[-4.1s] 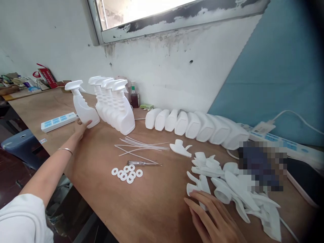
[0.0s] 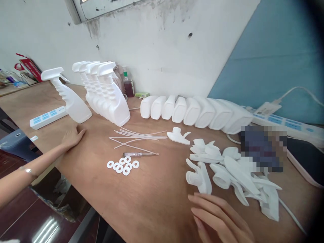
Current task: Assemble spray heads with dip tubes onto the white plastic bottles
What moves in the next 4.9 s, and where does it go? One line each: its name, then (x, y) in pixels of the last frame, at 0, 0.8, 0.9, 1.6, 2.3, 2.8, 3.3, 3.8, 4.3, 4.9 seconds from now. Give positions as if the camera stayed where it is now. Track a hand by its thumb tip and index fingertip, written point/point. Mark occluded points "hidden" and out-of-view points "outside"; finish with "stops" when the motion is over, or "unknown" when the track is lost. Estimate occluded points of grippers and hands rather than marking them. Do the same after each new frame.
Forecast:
white trigger spray head: (199, 178) (186, 183) (185, 183) (175, 195) (173, 171) (173, 175) stops
white ring washer: hidden hidden hidden (143, 197) (175, 168) (177, 173) stops
left hand: (86, 128)/(80, 125) (98, 169)/(104, 162) (99, 170)/(104, 157) (141, 200)/(146, 187) (173, 174)/(181, 163) (169, 175)/(178, 175) (167, 176)/(174, 175) (166, 173)/(172, 176) (168, 174)/(176, 178) (169, 175)/(176, 177)
right hand: (201, 215)/(191, 211) (193, 197)/(183, 188) (194, 198)/(183, 188) (182, 205)/(174, 183) (173, 175)/(179, 163) (176, 181)/(177, 169) (176, 182)/(174, 174) (177, 181)/(174, 176) (181, 178)/(175, 177) (179, 178)/(178, 175)

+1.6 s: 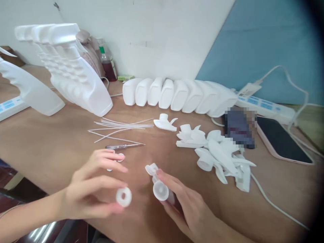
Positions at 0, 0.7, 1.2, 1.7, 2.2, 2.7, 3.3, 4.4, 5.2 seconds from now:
white trigger spray head: (160, 185) (158, 166) (156, 170) stops
white ring washer: (124, 196) (161, 158) (163, 162) stops
left hand: (121, 200)/(126, 186) (158, 164)/(167, 151) (154, 165)/(163, 165) (152, 166)/(159, 165) (151, 163)/(157, 165) (153, 164)/(161, 167) (155, 165)/(161, 167) (153, 165)/(160, 163) (153, 166)/(163, 162)
right hand: (167, 193)/(159, 175) (158, 165)/(164, 151) (161, 170)/(162, 159) (162, 171)/(159, 163) (163, 170)/(160, 166) (167, 167)/(160, 167) (165, 167)/(163, 165) (162, 169)/(161, 155) (161, 170)/(164, 153)

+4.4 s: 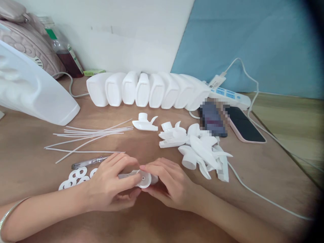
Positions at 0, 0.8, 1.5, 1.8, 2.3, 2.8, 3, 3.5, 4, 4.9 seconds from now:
white trigger spray head: (142, 179) (143, 179) (146, 192) (145, 197) (145, 194) (139, 177) (135, 167) (133, 164) (130, 166) (131, 167)
white ring washer: (144, 179) (143, 180) (146, 194) (145, 199) (145, 194) (140, 174) (138, 164) (136, 160) (135, 163) hidden
thin white dip tube: hidden hidden (81, 151) (81, 151) (82, 152) (85, 101) (146, 117) (154, 123) (185, 99) (125, 73)
clear-handled screwdriver: (93, 161) (93, 161) (93, 161) (91, 162) (97, 162) (85, 176) stops
left hand: (134, 182)/(141, 180) (134, 184)/(145, 178) (131, 195)/(146, 192) (131, 198)/(146, 197) (132, 196)/(147, 192) (133, 181)/(142, 173) (131, 173)/(136, 160) (131, 168)/(135, 155) (129, 168)/(134, 158) (130, 169)/(132, 161)
right hand: (145, 187)/(141, 171) (144, 188)/(145, 168) (130, 153)/(126, 153) (120, 154)/(117, 153) (128, 149)/(124, 147) (140, 135)/(135, 137) (140, 137)/(140, 139) (136, 149)/(140, 156) (134, 156)/(137, 160) (132, 161)/(137, 159)

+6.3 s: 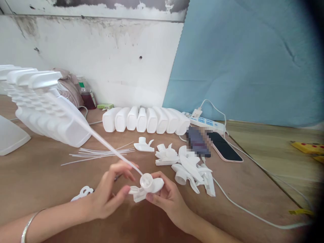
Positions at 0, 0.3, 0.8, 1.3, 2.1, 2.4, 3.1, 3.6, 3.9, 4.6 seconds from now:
white trigger spray head: (147, 187) (161, 197) (176, 201) (212, 195) (212, 196) (210, 190) (193, 204) (194, 205) (199, 201) (204, 203)
white ring washer: (146, 181) (159, 190) hidden hidden hidden hidden hidden hidden hidden hidden
thin white dip tube: (99, 138) (113, 145) (134, 150) (166, 148) (163, 152) (160, 157) hidden hidden hidden hidden
white plastic bottle: (110, 119) (110, 119) (101, 115) (80, 133) (78, 133) (93, 145) (120, 171) (129, 170) (134, 171) (139, 171)
left hand: (126, 182)/(131, 170) (115, 132)/(105, 119) (105, 129)/(89, 108) (52, 135)/(46, 127) (50, 136)/(45, 132) (62, 142)/(60, 132) (100, 158)/(99, 148) (103, 159)/(100, 144) (101, 161)/(103, 157) (111, 162)/(107, 153)
right hand: (148, 196)/(149, 185) (162, 204)/(161, 194) (180, 204)/(175, 189) (211, 189)/(211, 179) (210, 189)/(208, 180) (204, 190)/(208, 180) (185, 207)/(186, 192) (187, 207)/(186, 195) (190, 202)/(191, 195) (191, 203)/(190, 196)

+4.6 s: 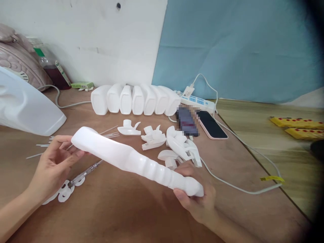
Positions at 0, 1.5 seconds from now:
white trigger spray head: (188, 186) (172, 190)
white plastic bottle: (122, 157) (102, 156)
left hand: (82, 152)/(76, 142) (73, 143)/(79, 135)
right hand: (175, 186)/(174, 180) (165, 201)/(182, 184)

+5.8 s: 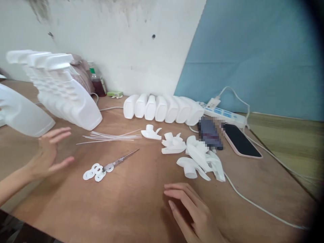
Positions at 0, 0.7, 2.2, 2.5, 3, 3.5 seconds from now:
white trigger spray head: (192, 168) (161, 182) (150, 172) (151, 174) (146, 172) (145, 175)
white ring washer: hidden hidden (143, 169) (143, 175) (144, 175) (145, 181)
left hand: (73, 153)/(66, 134) (90, 174)/(100, 163) (137, 170)/(141, 175) (141, 182)/(142, 180) (139, 181)/(141, 177) (139, 184)/(142, 183)
right hand: (175, 202)/(167, 197) (164, 190)/(157, 184) (147, 178)/(145, 167) (147, 180)/(144, 169) (147, 183)/(144, 175) (148, 186)/(142, 185)

